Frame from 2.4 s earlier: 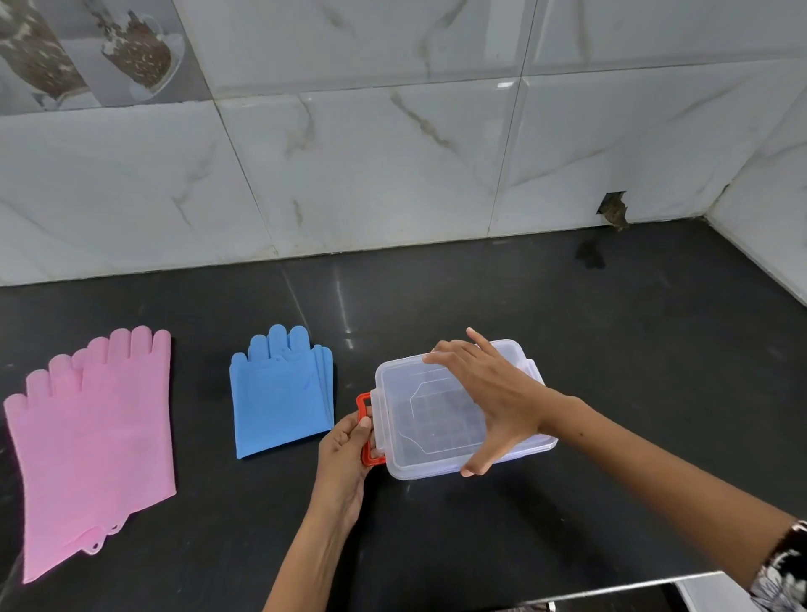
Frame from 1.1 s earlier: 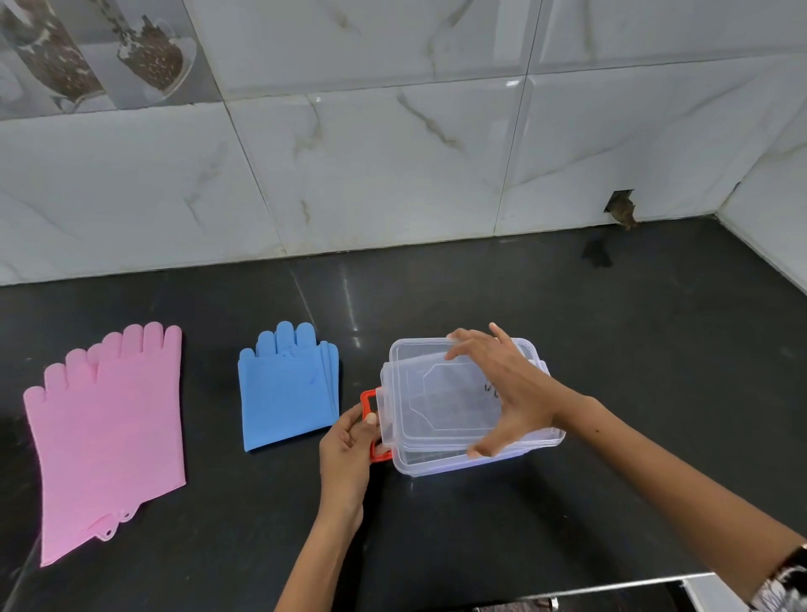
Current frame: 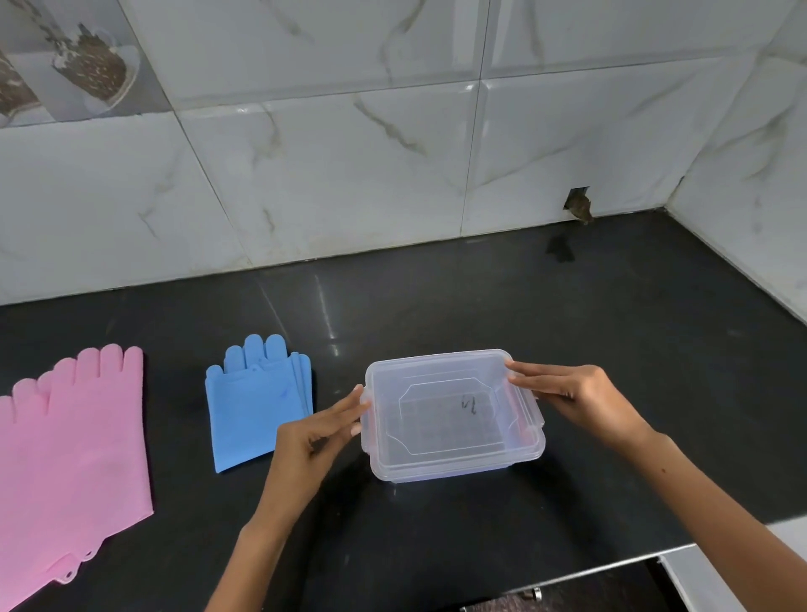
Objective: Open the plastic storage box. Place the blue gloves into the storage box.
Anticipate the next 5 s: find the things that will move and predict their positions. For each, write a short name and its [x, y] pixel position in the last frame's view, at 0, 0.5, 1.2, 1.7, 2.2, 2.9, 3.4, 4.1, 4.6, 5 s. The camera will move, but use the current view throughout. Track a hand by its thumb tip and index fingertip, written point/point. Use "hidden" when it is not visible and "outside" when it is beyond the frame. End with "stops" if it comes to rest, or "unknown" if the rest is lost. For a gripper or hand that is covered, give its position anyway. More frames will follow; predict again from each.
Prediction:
clear plastic lid: [450, 411] [449, 404] [412, 311] [408, 318] stops
clear storage box with red handles: [453, 427] [453, 427] [453, 427] [453, 427] [441, 419] [438, 387] [426, 394] stops
left hand: [361, 431]/[370, 398] [355, 429]/[352, 392] [346, 317]/[344, 312] [346, 330]/[341, 322] [396, 462]/[384, 403] [402, 421]/[390, 370] [229, 371]/[224, 348] [230, 412]/[208, 398] [213, 434]/[214, 408] [217, 440]/[215, 399]
right hand: [537, 393]/[509, 372] [531, 384]/[506, 363] [471, 310]/[475, 305] [473, 315]/[473, 309] [495, 434]/[494, 389] [488, 392]/[492, 346] [257, 459]/[249, 424] [326, 437]/[309, 423] [316, 397]/[320, 378] [317, 401]/[319, 382]

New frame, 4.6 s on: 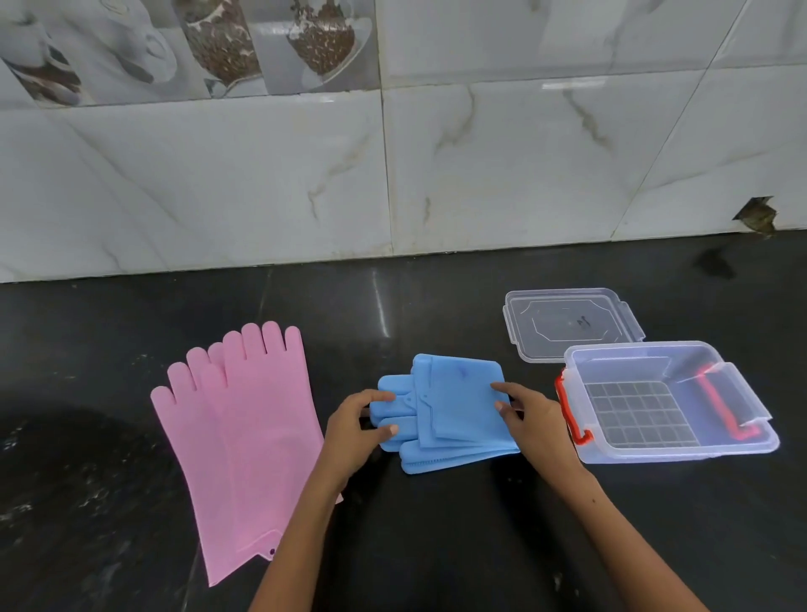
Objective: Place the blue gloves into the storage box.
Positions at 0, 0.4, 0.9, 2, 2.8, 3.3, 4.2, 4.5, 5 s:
folded blue rubber gloves: [446, 411] [446, 412] [444, 409] [679, 391] [672, 398] [654, 399] [629, 406] [618, 414] [623, 411]
left hand: [395, 426]/[393, 400] [398, 434]/[391, 390] [391, 419]/[382, 381] [622, 394]/[601, 346] [629, 411]/[601, 365] [630, 431]/[584, 364] [615, 432]/[603, 371] [601, 439]/[590, 386] [595, 440]/[595, 395]
right hand: [497, 401]/[495, 380] [493, 404]/[490, 384] [491, 397]/[491, 373] [740, 391]/[730, 355] [725, 392]/[707, 361] [710, 394]/[696, 362] [658, 429]/[625, 379] [636, 433]/[612, 392] [673, 435]/[644, 409]

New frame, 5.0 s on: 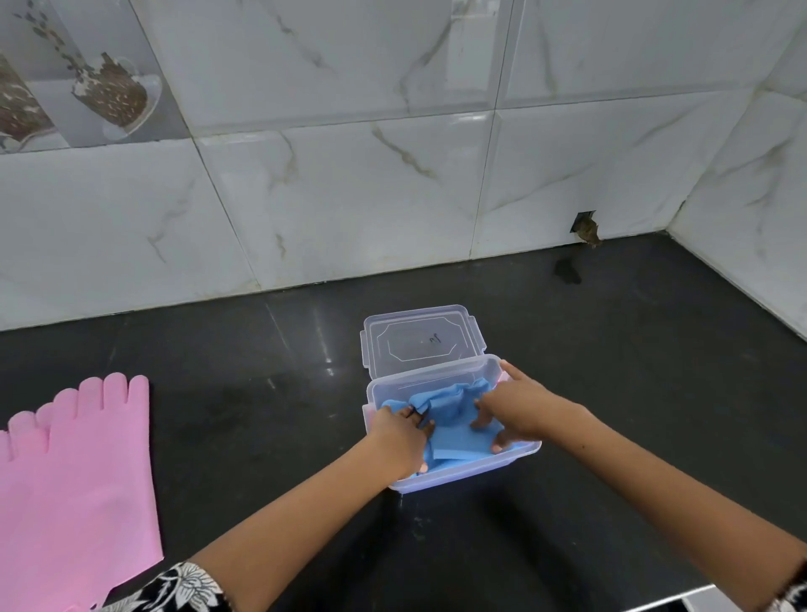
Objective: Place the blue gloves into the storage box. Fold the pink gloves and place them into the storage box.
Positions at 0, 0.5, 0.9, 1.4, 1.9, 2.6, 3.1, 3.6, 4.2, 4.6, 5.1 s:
folded blue rubber gloves: [451, 423] [458, 410] [426, 418] stops
pink rubber glove: [95, 486] [95, 486] [95, 486] [95, 486] [87, 494] [239, 476] [254, 499] [266, 485] [210, 495] [183, 506] [175, 505]
left hand: [426, 454]/[433, 409] [430, 425]/[434, 403] [358, 390]/[370, 373] [80, 555]/[85, 525] [49, 532]/[45, 507] [276, 470]/[287, 453] [222, 507]/[235, 491] [223, 508]/[228, 500] [163, 532]/[171, 508] [143, 547]/[142, 524] [101, 544]/[103, 527]
right hand: [489, 440]/[472, 418] [499, 422]/[481, 404] [379, 397]/[373, 376] [146, 527]/[152, 520] [137, 492]/[149, 463] [300, 429]/[294, 435] [247, 460]/[260, 424] [307, 388]/[321, 399] [252, 442]/[256, 422] [244, 450]/[242, 432] [181, 452]/[186, 435]

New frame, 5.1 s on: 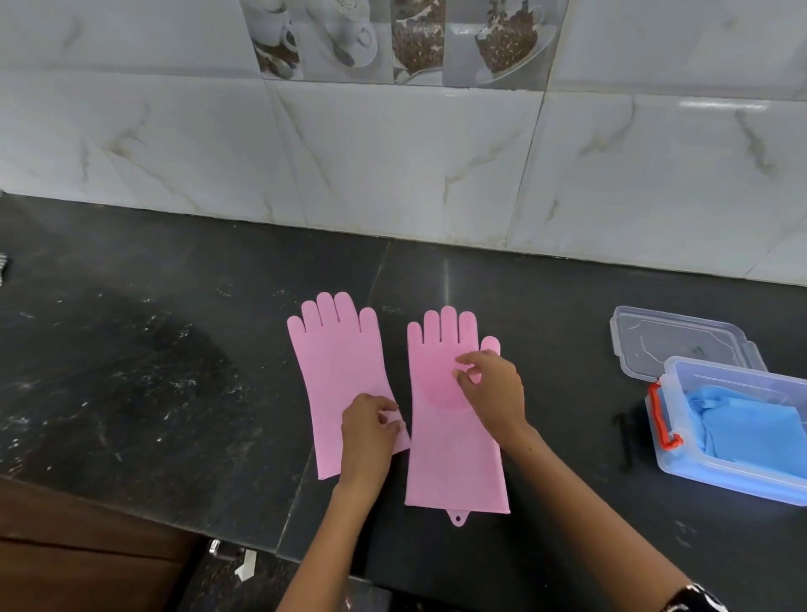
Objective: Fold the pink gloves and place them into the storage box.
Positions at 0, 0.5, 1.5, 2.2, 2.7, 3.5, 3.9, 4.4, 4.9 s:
pink rubber glove: [345, 381] [345, 383] [599, 376] [542, 443] [561, 424] stops
left hand: [394, 416]/[396, 404] [313, 428]/[322, 402] [571, 411]/[569, 390] [510, 399]/[504, 392] [515, 362]/[519, 362] [547, 463]/[547, 406] [547, 466]/[549, 408] [548, 467]/[551, 407] [572, 427]/[566, 390]
right hand: [457, 369]/[458, 356] [372, 361]/[385, 364] [584, 301]/[575, 296] [583, 411]/[598, 405] [583, 368]/[596, 344] [611, 469]/[610, 449] [612, 470]/[612, 451] [616, 479]/[619, 462] [614, 486]/[622, 479]

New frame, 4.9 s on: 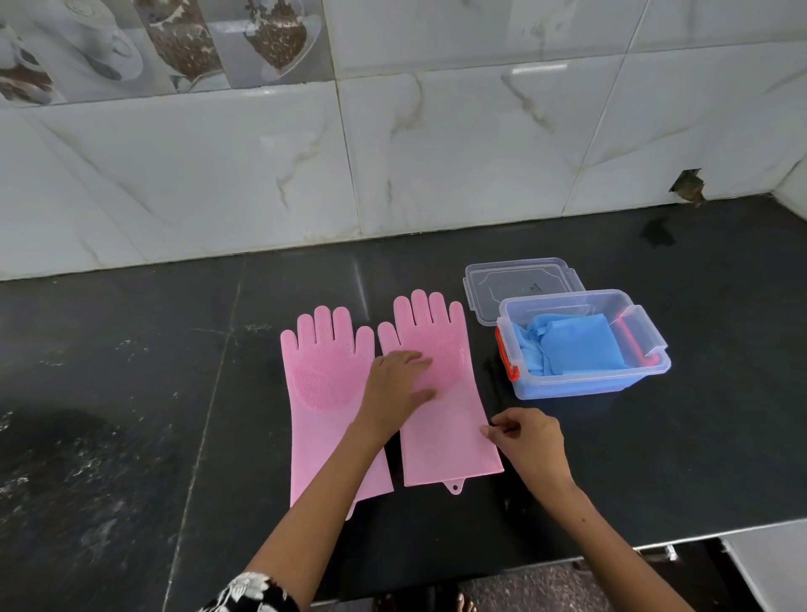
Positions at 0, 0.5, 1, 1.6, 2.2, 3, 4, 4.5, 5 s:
pink rubber glove: [439, 390] [436, 390] [399, 370] [341, 413] [345, 405] [335, 410] [343, 416] stops
left hand: [439, 388]/[430, 356] [475, 347]/[457, 342] [371, 337]/[373, 331] [303, 365]/[299, 372] [282, 367]/[281, 374] [305, 434]/[297, 429] [327, 452]/[346, 399] stops
right hand: [483, 427]/[490, 419] [482, 440]/[485, 429] [403, 424]/[401, 399] [369, 373]/[373, 380] [353, 333]/[356, 327] [368, 443]/[375, 437] [380, 406]/[389, 409] [350, 318]/[361, 323] [346, 309]/[353, 310]

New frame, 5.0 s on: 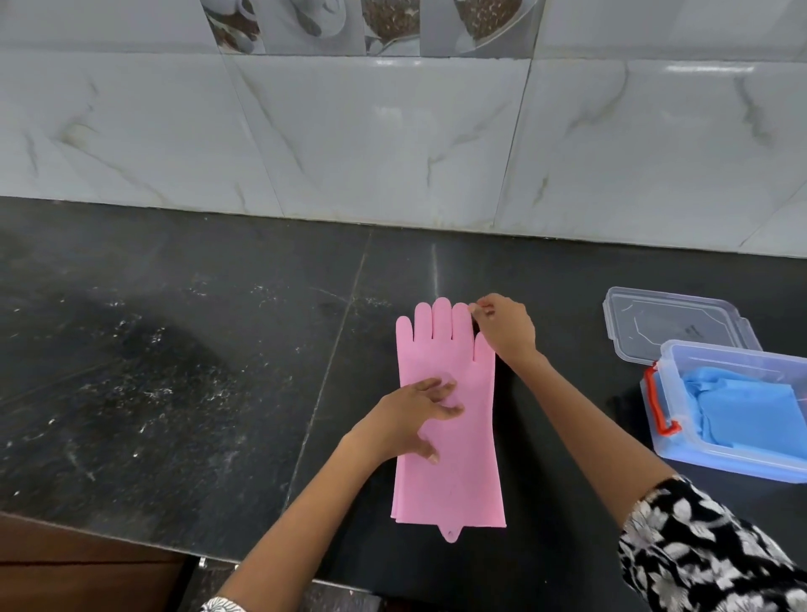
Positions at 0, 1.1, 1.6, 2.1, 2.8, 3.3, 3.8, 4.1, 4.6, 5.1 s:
pink rubber glove: [448, 419] [446, 420] [446, 417] [446, 417] [443, 359] [443, 358] [440, 357] [440, 381] [461, 389] [455, 385]
pink rubber glove: [449, 415] [445, 418] [445, 415] [446, 414] [443, 357] [443, 358] [441, 358] [444, 382] [466, 390] [461, 387]
left hand: [433, 453]/[461, 402] [413, 432]/[402, 435] unknown
right hand: [475, 306]/[478, 308] [484, 455]/[489, 446] [496, 433]/[476, 417] [496, 438]/[478, 427] [490, 382]/[485, 390] [475, 382]/[482, 382] [446, 426]/[440, 391] [491, 407]/[478, 407] [526, 410]/[498, 407] [503, 389]/[514, 378]

